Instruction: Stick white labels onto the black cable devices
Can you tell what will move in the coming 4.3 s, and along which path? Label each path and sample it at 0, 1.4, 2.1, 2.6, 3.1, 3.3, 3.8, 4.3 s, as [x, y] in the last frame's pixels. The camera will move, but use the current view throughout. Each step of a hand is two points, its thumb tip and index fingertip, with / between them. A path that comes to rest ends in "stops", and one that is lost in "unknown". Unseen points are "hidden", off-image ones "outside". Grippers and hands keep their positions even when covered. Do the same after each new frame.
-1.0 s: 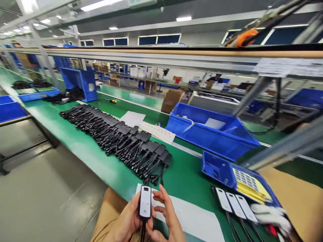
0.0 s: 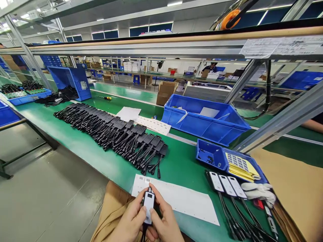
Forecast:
black cable device with white label: [148, 207] [114, 174] [114, 175] [153, 189] [166, 205] [166, 207] stops
left hand: [148, 204]/[147, 188] [119, 180]/[110, 167] [123, 179]/[111, 166] [153, 198]/[144, 173] [168, 219]/[159, 186] [169, 220]/[161, 186] [168, 221]/[162, 187] [171, 222]/[163, 188]

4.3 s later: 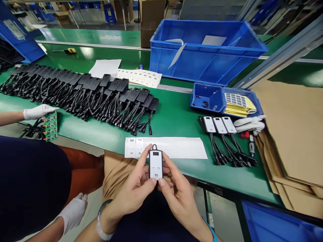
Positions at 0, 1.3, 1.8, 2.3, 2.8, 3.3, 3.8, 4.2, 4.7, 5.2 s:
black cable device with white label: [156, 165] [155, 167] [158, 157] [243, 122] [232, 122] stops
black cable device: hidden hidden hidden hidden hidden hidden hidden [132, 92] [132, 92] [142, 103]
white label: [139, 147] [139, 147] [139, 147] [139, 147] [139, 147] [139, 147] [142, 147] [145, 147] [178, 131] [183, 149]
long white backing sheet: [166, 148] [166, 148] [166, 148] [166, 148] [168, 146] [168, 147] [170, 149] [173, 147] [169, 146] [169, 146]
left hand: [159, 178]/[151, 146] [152, 168]/[149, 153] unknown
right hand: [161, 177]/[163, 153] [166, 167]/[161, 156] [165, 163]/[163, 147] [235, 129]/[238, 118] [153, 142]/[149, 137] [144, 145]/[142, 141] [144, 144]/[142, 141] [146, 141]/[145, 145] [197, 129]/[191, 131] [197, 137]/[192, 142]

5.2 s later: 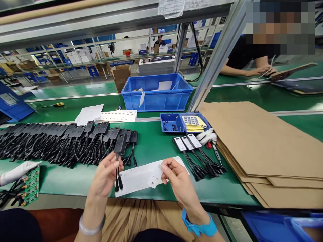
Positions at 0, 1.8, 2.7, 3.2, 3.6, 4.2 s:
black cable device: [120, 145] [142, 187] [145, 192] [146, 193] [148, 193] [149, 196]
white label: [157, 177] [155, 179] [146, 193] [147, 193] [150, 193] [149, 196]
left hand: [122, 161]/[120, 151] [145, 204]/[142, 176] [146, 207]/[144, 181] [145, 206]/[143, 179] [148, 206]/[145, 181] [141, 194]/[146, 184]
right hand: [162, 164]/[162, 168] [155, 168]/[157, 169] [143, 179]/[146, 181] [144, 179]/[147, 181] [148, 180]/[149, 180] [142, 192]/[142, 167]

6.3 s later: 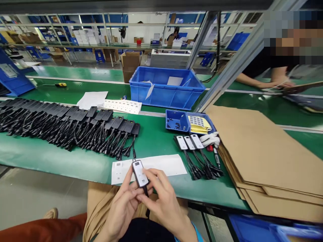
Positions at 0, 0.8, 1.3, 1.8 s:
black cable device: [140, 173] [187, 142] stops
white label: [140, 173] [187, 142] stops
white label: [118, 172] [118, 172] [119, 174] [139, 159]
left hand: [137, 187]/[134, 167] [113, 177]/[111, 161] [107, 179]/[108, 163] [111, 177]/[123, 162]
right hand: [144, 190]/[143, 170] [130, 165]/[126, 162] [124, 167]/[121, 170] [150, 157]/[148, 158]

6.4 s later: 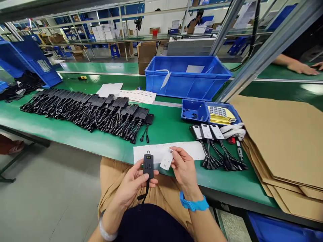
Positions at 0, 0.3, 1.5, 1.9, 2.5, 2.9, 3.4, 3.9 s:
black cable device: [148, 166] [155, 160] [157, 164] [158, 163] [159, 164] [156, 163] [154, 163] [156, 165]
white label: [167, 159] [161, 158] [159, 164] [159, 163] [160, 164] [156, 163] [154, 163] [156, 165]
left hand: [152, 174]/[150, 159] [158, 170]/[155, 153] [159, 173]/[157, 155] [160, 172]/[158, 154] [160, 170]/[160, 157] [153, 160]/[157, 156] [151, 159]/[154, 155] [154, 163]/[154, 155]
right hand: [172, 151]/[170, 150] [165, 150]/[163, 150] [161, 154]/[160, 155] [162, 154]/[161, 154] [162, 151]/[162, 145] [153, 162]/[156, 145] [154, 170]/[157, 148] [158, 165]/[158, 149]

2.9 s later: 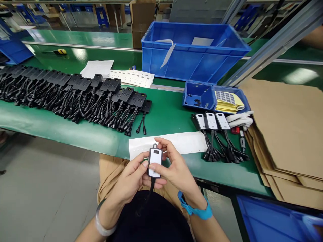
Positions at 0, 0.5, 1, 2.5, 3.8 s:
long white backing sheet: [168, 145] [168, 145] [168, 145] [152, 153] hidden
right hand: [151, 161]/[154, 141] [153, 172]/[156, 144] [158, 167]/[157, 146] [172, 162]/[164, 158] [131, 56]/[131, 54]

